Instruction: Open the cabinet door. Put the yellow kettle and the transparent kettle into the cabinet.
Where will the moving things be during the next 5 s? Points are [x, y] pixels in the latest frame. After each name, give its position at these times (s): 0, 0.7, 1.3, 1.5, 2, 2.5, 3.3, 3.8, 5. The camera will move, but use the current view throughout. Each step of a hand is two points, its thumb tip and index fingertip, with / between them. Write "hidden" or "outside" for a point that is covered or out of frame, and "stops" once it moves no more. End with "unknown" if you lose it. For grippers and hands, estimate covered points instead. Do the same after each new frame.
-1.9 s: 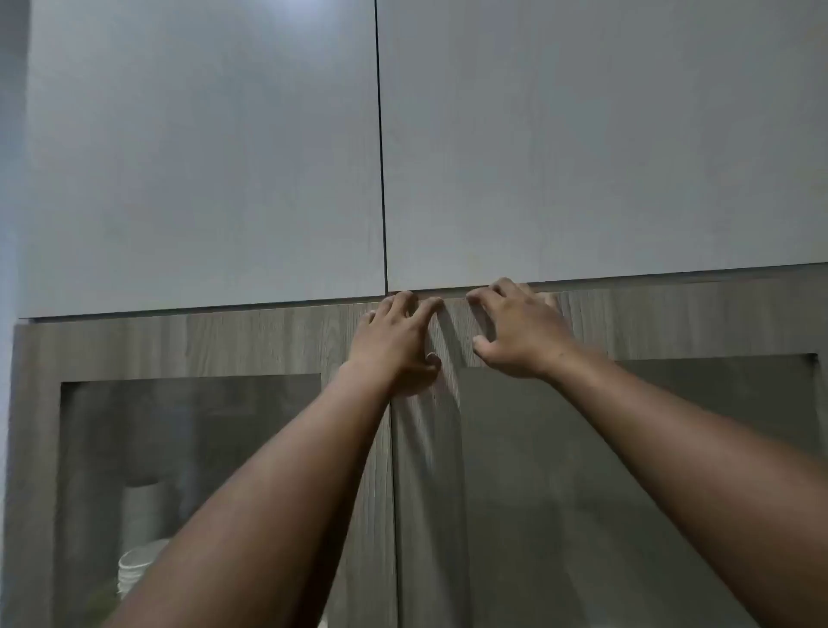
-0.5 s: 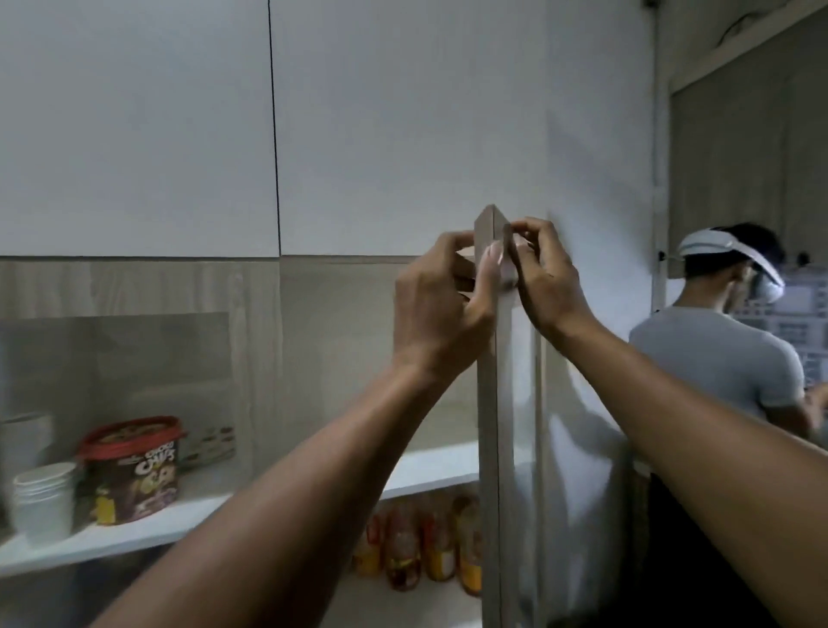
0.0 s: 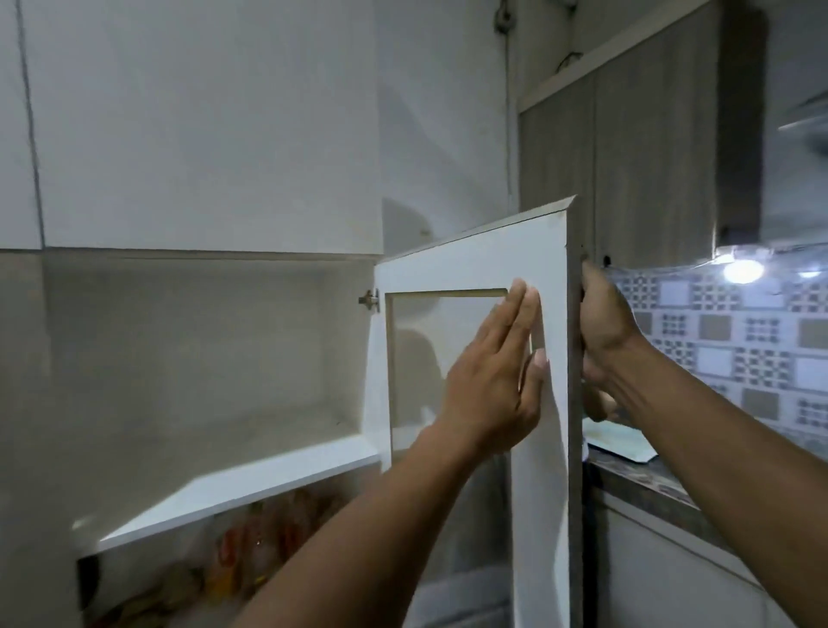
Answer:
wooden cabinet door with glass panel: [466, 460] [534, 438] [505, 463] [505, 463] hidden hidden hidden hidden hidden
yellow plastic kettle: hidden hidden hidden hidden hidden hidden outside outside [270, 393]
transparent kettle with green lid: hidden hidden hidden outside outside outside outside outside [314, 380]
left hand: [540, 348]/[527, 286] [624, 408]/[615, 336] [333, 442]/[333, 382] [42, 538]/[38, 456] unknown
right hand: [573, 250]/[528, 272] [643, 359]/[659, 298] [408, 388]/[399, 346] [152, 463]/[148, 419] outside outside outside [78, 591]/[89, 586] [309, 375]/[315, 374]

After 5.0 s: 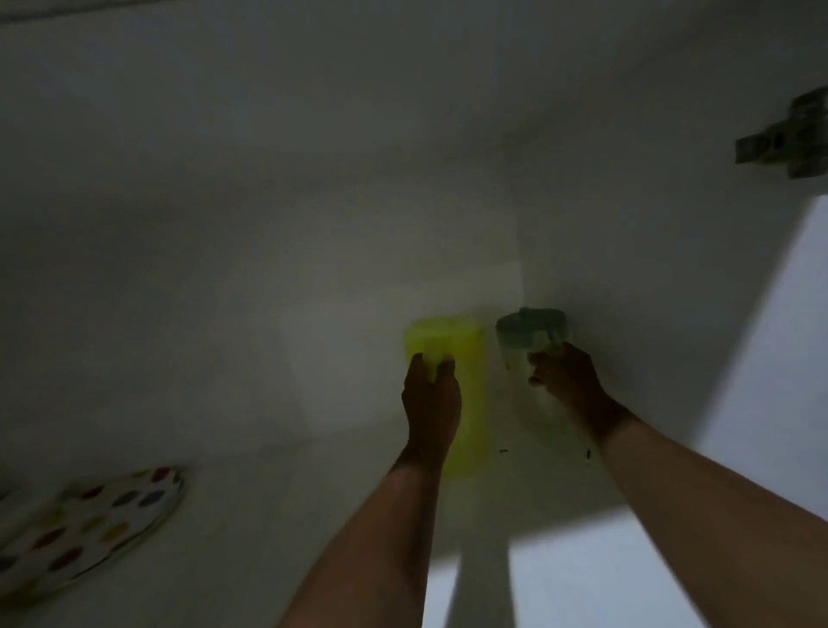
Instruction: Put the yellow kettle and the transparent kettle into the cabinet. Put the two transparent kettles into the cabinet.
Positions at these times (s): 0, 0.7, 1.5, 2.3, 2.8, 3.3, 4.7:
yellow plastic kettle: [453, 388] [461, 364] stops
left hand: [450, 355]/[428, 363] [475, 361]/[437, 362] unknown
right hand: [527, 360]/[536, 357] [520, 365]/[567, 358] outside unknown

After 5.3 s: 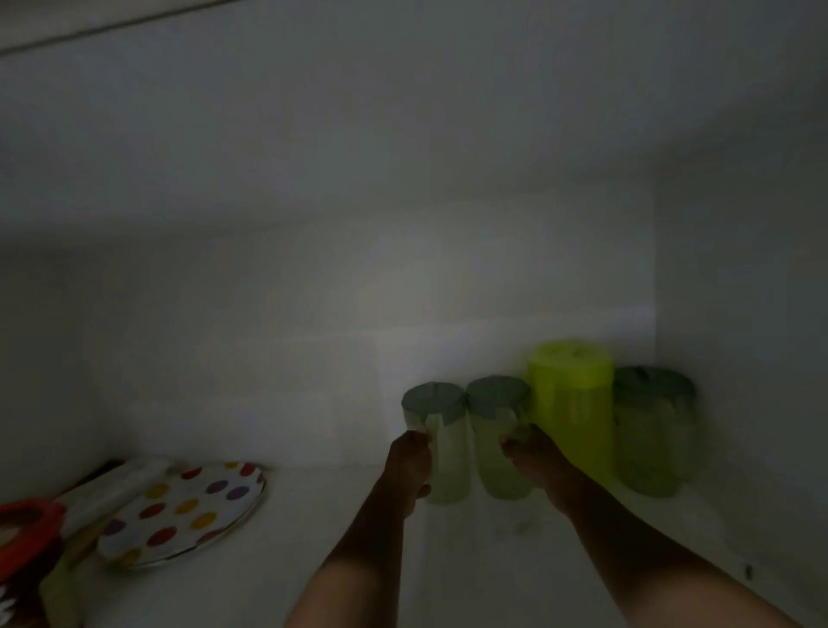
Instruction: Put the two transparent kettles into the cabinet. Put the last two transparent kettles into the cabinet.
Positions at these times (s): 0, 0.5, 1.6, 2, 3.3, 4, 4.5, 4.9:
transparent kettle with green lid: hidden hidden hidden hidden hidden hidden outside [734, 544]
transparent kettle with green lid: hidden hidden hidden hidden hidden hidden outside [611, 535]
left hand: [427, 432]/[434, 439] [408, 436]/[400, 459] unknown
right hand: [497, 439]/[504, 442] [497, 465]/[531, 463] unknown

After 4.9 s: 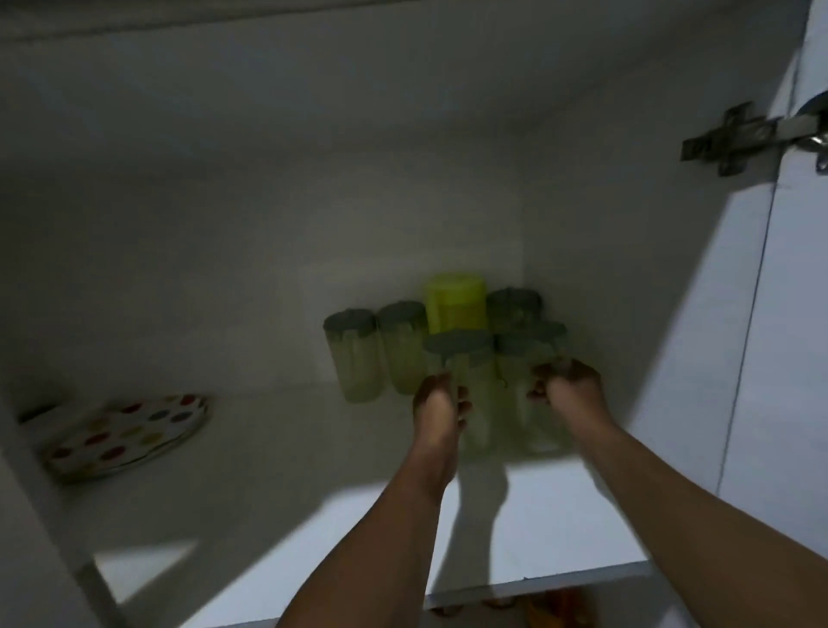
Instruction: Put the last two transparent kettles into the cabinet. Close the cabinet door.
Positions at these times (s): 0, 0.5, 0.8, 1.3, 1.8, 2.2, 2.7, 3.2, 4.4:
wooden cabinet door with glass panel: [789, 363] [789, 363] [789, 363] [789, 363] [789, 363] [789, 363] outside outside [512, 460]
transparent kettle with green lid: [537, 386] [533, 361] stops
transparent kettle with green lid: [464, 391] [466, 366] stops
left hand: [448, 375]/[463, 379] [470, 350]/[456, 371] [477, 367]/[438, 372] [529, 553]/[477, 479] unknown
right hand: [533, 376]/[534, 375] [513, 371]/[518, 372] [532, 382]/[560, 372] [609, 531]/[626, 497] unknown

